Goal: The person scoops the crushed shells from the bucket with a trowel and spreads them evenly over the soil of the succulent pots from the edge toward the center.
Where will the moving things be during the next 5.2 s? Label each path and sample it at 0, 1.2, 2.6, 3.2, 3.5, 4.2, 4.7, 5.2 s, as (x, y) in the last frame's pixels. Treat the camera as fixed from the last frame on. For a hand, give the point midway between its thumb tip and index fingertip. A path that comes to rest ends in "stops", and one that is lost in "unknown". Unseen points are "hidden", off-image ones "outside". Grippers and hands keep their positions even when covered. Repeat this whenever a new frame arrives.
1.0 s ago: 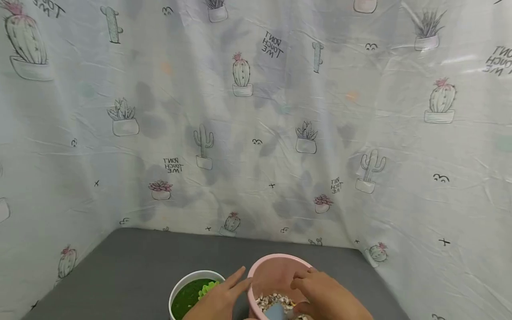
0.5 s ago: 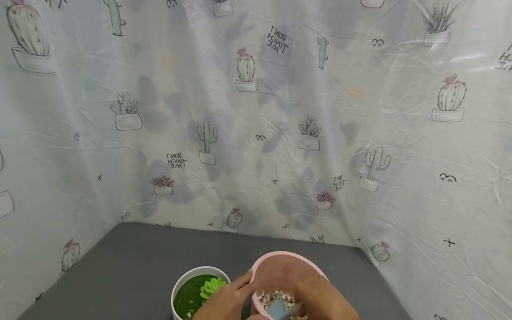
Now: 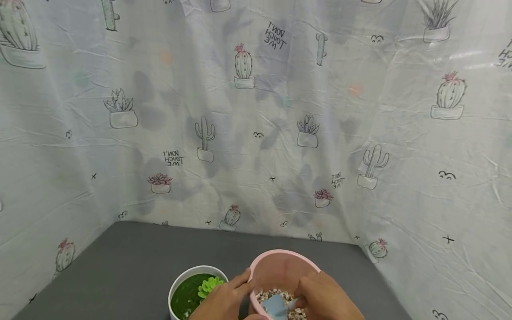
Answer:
light blue trowel: (278, 307) (259, 269) (225, 290) (226, 291) (229, 286) (294, 283) (279, 303) (278, 305)
left hand: (257, 300) (196, 291) (191, 291) (191, 292) (192, 293) (258, 296) (260, 299) (262, 303)
right hand: (297, 307) (285, 270) (249, 277) (250, 279) (260, 277) (319, 283) (299, 299) (300, 305)

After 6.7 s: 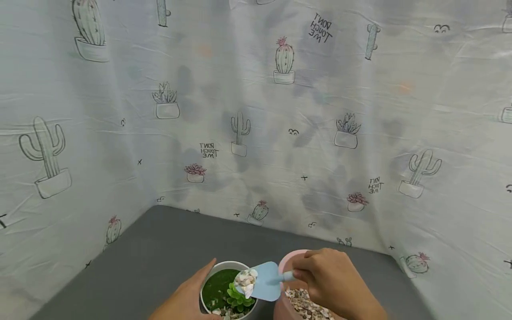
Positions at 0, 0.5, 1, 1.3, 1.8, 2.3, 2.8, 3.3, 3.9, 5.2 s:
light blue trowel: (265, 281) (234, 292) (230, 286) (229, 284) (250, 271) (329, 273) (319, 301) (306, 311) (318, 297) (234, 289)
left hand: (217, 282) (216, 284) (218, 284) (219, 284) (215, 290) (243, 282) (294, 304) (293, 306) (293, 307) (221, 287)
right hand: (292, 282) (261, 292) (258, 287) (260, 287) (282, 280) (356, 282) (339, 299) (323, 312) (355, 299) (263, 291)

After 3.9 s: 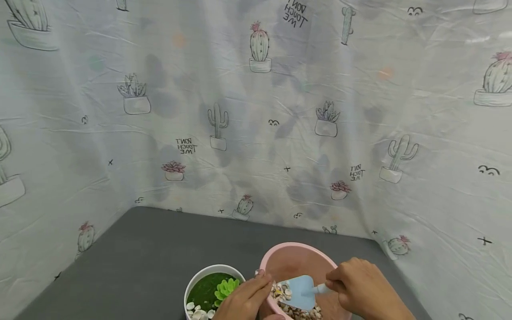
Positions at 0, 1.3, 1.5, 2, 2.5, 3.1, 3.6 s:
light blue trowel: (300, 292) (211, 292) (213, 288) (216, 284) (232, 266) (309, 272) hidden
left hand: (276, 303) (201, 289) (199, 291) (201, 290) (199, 292) (220, 284) unknown
right hand: (336, 290) (242, 291) (238, 288) (241, 288) (263, 277) (336, 276) unknown

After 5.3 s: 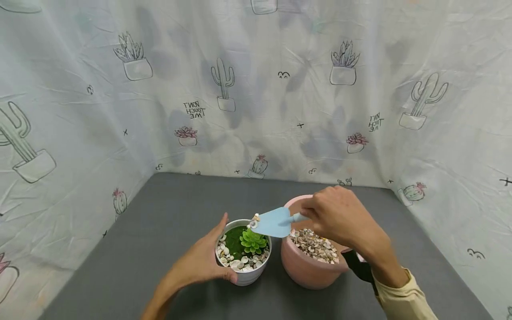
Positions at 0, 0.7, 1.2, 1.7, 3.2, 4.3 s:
light blue trowel: (275, 222) (245, 239) (253, 227) (308, 213) (321, 234) (258, 233)
left hand: (231, 243) (234, 252) (234, 255) (237, 255) (297, 259) (232, 251)
right hand: (304, 224) (272, 234) (287, 228) (341, 217) (348, 233) (289, 227)

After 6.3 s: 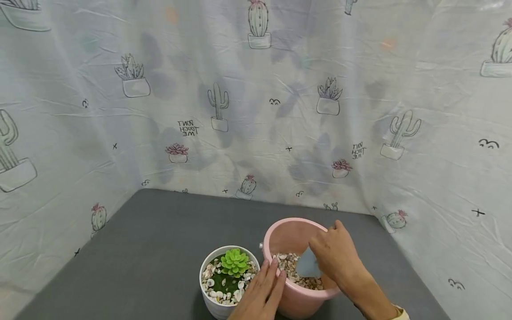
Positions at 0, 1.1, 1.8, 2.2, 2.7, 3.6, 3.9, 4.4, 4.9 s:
light blue trowel: (309, 263) (304, 250) (246, 248) (232, 253) (240, 248) (315, 257) (308, 266) (300, 274) (305, 259)
left hand: (284, 292) (264, 280) (218, 273) (218, 273) (218, 273) (270, 281) (286, 293) stops
right hand: (322, 256) (330, 252) (273, 245) (259, 245) (265, 237) (333, 250) (321, 257) (312, 272) (330, 258)

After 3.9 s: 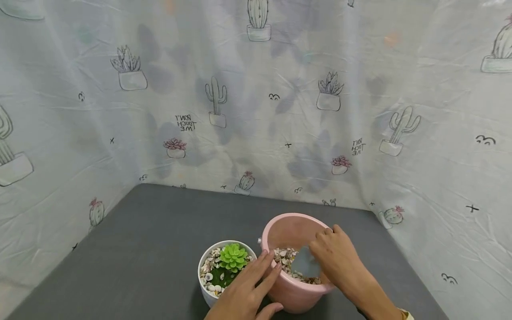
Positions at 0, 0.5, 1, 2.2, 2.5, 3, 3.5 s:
light blue trowel: (306, 262) (297, 271) (303, 256) (247, 259) (233, 267) (239, 276) hidden
left hand: (283, 289) (284, 291) (282, 290) (217, 269) stops
right hand: (319, 254) (310, 268) (328, 255) (279, 251) (263, 260) (263, 274) unknown

